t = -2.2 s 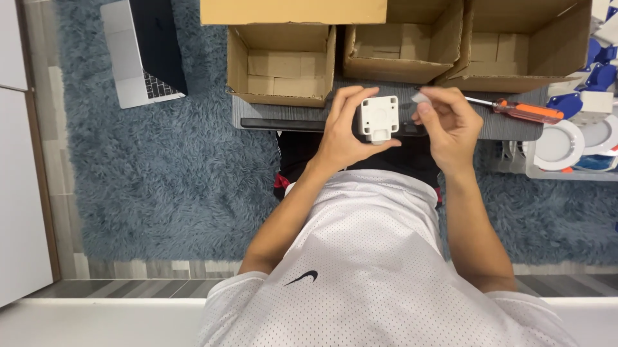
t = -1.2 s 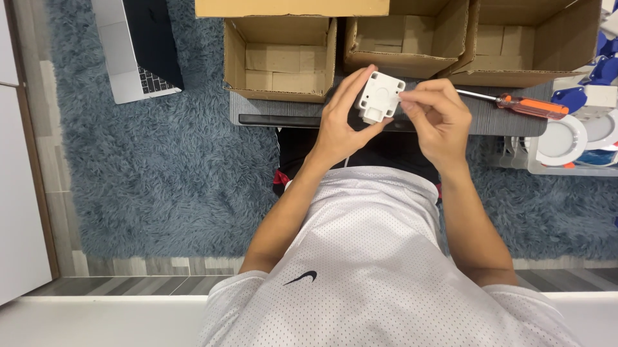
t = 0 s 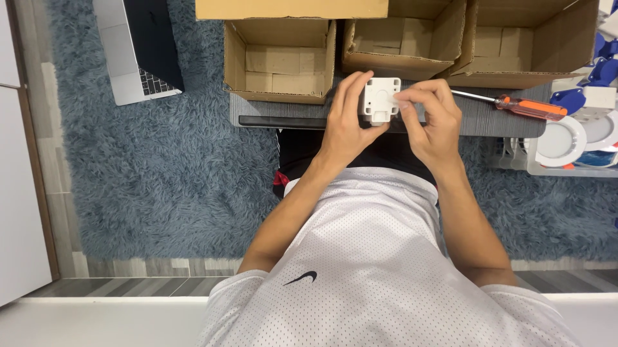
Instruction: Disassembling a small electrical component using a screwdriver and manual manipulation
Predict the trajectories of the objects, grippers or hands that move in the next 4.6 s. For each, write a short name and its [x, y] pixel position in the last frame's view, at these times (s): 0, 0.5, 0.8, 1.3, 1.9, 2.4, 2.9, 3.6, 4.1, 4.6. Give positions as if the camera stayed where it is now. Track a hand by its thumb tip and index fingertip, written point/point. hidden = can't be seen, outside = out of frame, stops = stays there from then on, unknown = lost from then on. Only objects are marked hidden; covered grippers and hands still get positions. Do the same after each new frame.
small curved white plastic piece: [391, 98] [387, 97] [389, 99] [390, 100] [398, 85] [392, 85] [389, 87] hidden hidden hidden
right hand: [405, 99]/[398, 94] [401, 96]/[395, 93] [402, 98]/[395, 96] [401, 101]/[395, 99] [410, 85]/[403, 83] [401, 85]/[396, 82] [400, 86]/[392, 85] [374, 101]/[367, 103] stops

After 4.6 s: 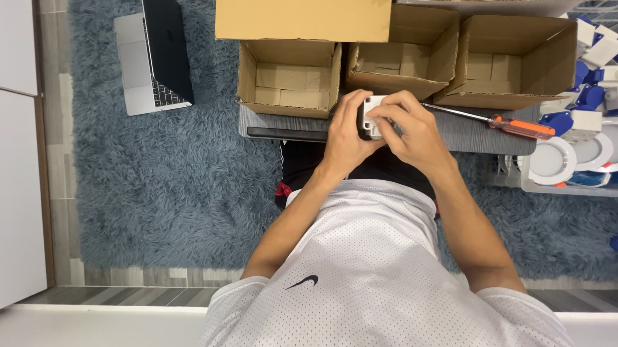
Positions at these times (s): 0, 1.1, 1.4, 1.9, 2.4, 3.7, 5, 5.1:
right hand: [377, 115]/[370, 116] [378, 115]/[372, 116] [378, 115]/[372, 117] [376, 112]/[371, 111] [374, 111]/[369, 112] [399, 102]/[391, 100] stops

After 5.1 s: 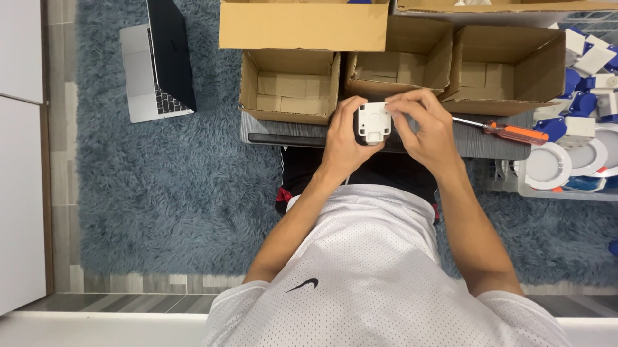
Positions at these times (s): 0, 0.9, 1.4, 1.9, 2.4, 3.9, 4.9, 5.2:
white socket box with blue cap: [374, 120] [373, 121] [373, 122] [376, 126] [372, 152] [383, 166] outside outside
small curved white plastic piece: hidden hidden hidden [413, 122] [399, 126] stops
left hand: [384, 137]/[364, 101] [384, 136]/[365, 101] [383, 137]/[364, 101] [389, 137]/[366, 106] [375, 165]/[372, 113] [364, 171]/[355, 158] [405, 225]/[411, 210] [402, 224]/[408, 209]
right hand: [392, 109]/[386, 107] [393, 109]/[386, 107] [393, 107]/[387, 108] [422, 123]/[418, 119] [405, 130]/[404, 121] [373, 187]/[385, 145] outside [599, 139]/outside

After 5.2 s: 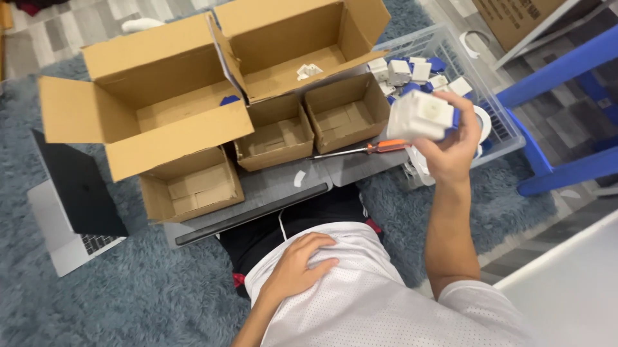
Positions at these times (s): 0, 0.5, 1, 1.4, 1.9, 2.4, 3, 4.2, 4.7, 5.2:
white socket box with blue cap: [423, 117] [347, 196] [300, 230] [303, 222] [309, 220] [311, 221] [307, 222] [272, 226] [258, 229] [245, 225]
left hand: [335, 261]/[335, 245] [299, 248]/[318, 222] [312, 265]/[277, 212] [291, 253]/[264, 216] [292, 250]/[272, 227] [291, 250]/[276, 229] [294, 257]/[273, 222] [277, 256]/[253, 207] [256, 259]/[246, 209] [219, 247]/[251, 215]
right hand: [418, 139]/[438, 98] [364, 218]/[340, 160] [320, 274]/[290, 200] [325, 225]/[307, 186] [318, 244]/[299, 201] [318, 244]/[300, 200] [304, 250]/[294, 197] unknown

